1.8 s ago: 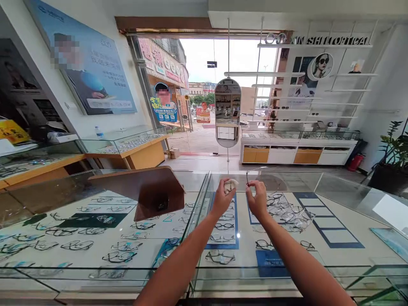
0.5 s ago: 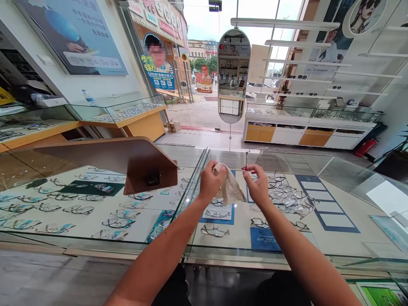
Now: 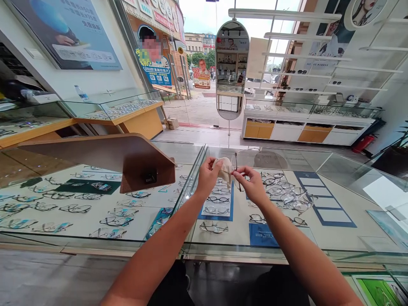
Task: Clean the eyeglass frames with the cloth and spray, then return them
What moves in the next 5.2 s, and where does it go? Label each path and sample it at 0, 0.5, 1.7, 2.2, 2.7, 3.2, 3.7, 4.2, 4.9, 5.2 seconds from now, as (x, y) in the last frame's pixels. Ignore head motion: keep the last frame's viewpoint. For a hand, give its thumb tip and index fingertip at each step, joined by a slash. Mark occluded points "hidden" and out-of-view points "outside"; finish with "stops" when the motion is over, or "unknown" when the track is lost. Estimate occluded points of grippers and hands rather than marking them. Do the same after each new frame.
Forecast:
thin-framed eyeglasses: (236, 171) (235, 172) (234, 174) (234, 175) (232, 174) (231, 176) (232, 175) (234, 172) (234, 170) (250, 161)
left hand: (223, 160)/(219, 164) (228, 163)/(228, 168) (230, 164)/(226, 169) (231, 166)/(234, 166) (229, 165)/(232, 166) (230, 166)/(230, 164) (230, 167)/(231, 164) (232, 169)/(232, 164) (223, 159)/(227, 162) (224, 159)/(227, 163)
right hand: (234, 172)/(235, 176) (232, 173)/(234, 178) (232, 176)/(234, 180) (231, 177)/(231, 180) (228, 183)/(233, 183) (228, 185)/(232, 182) (229, 183)/(233, 182) (231, 177)/(233, 179) (232, 175)/(233, 178) (250, 161)/(247, 165)

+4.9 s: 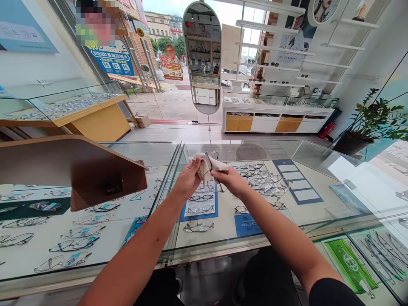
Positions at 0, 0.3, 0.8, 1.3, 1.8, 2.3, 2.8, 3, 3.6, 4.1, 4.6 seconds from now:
thin-framed eyeglasses: (212, 167) (228, 156) (222, 160) stops
beige cleaning cloth: (207, 167) (207, 168) (219, 179) (219, 179) (215, 180) (215, 180) (215, 181) (219, 179) stops
left hand: (199, 157)/(205, 160) (201, 157)/(205, 161) (219, 173)/(222, 176) (215, 169)/(220, 168) (215, 169)/(219, 166) (215, 169)/(220, 168) (215, 169)/(220, 170) (219, 175)/(222, 174) (221, 176)/(222, 172) stops
right hand: (210, 173)/(212, 176) (228, 156)/(225, 161) (221, 161)/(219, 165) (219, 163)/(218, 166) (219, 163)/(217, 165) (220, 164)/(219, 167) (218, 166)/(218, 168) (222, 163)/(219, 165) (221, 164)/(220, 167) stops

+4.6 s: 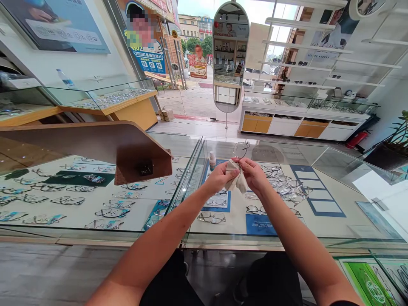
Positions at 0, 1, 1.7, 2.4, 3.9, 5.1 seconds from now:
thin-framed eyeglasses: (241, 158) (241, 159) (249, 157) (248, 155) (236, 164) (230, 154)
beige cleaning cloth: (237, 176) (239, 174) (232, 169) (226, 169) (229, 186) (229, 186)
left hand: (240, 169)/(242, 166) (240, 171)/(241, 169) (229, 157)/(232, 162) (225, 154)/(225, 166) (240, 170)/(233, 153) (226, 159)/(209, 148)
right hand: (240, 161)/(240, 165) (242, 159)/(238, 162) (250, 154)/(247, 157) (251, 154)/(248, 158) (244, 167)/(243, 173) (237, 165)/(248, 150)

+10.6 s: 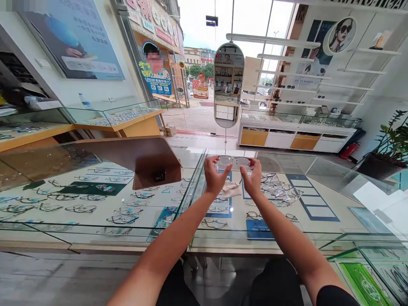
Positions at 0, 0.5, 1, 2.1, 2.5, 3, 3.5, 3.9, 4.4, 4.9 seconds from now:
thin-framed eyeglasses: (233, 162) (244, 107) (244, 117) (250, 118) (248, 116) (249, 117) (250, 117) (251, 125) (249, 132) (252, 121)
left hand: (231, 163)/(218, 156) (237, 119)/(214, 100) (242, 126)/(221, 106) (244, 127)/(225, 110) (244, 127)/(223, 104) (246, 130)/(224, 103) (244, 129)/(225, 103) (250, 138)/(239, 111) (251, 144)/(241, 115) (248, 131)/(246, 134)
right hand: (241, 166)/(247, 159) (255, 125)/(272, 101) (256, 133)/(265, 109) (260, 129)/(271, 109) (278, 120)/(277, 106) (281, 115)/(271, 109) (282, 115)/(273, 109) (258, 129)/(255, 126) (255, 135)/(252, 137) (257, 127)/(255, 129)

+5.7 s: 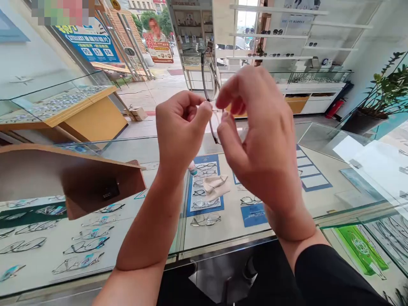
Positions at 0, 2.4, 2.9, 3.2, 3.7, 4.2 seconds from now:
thin-framed eyeglasses: hidden (226, 154) (216, 162) (218, 159) stops

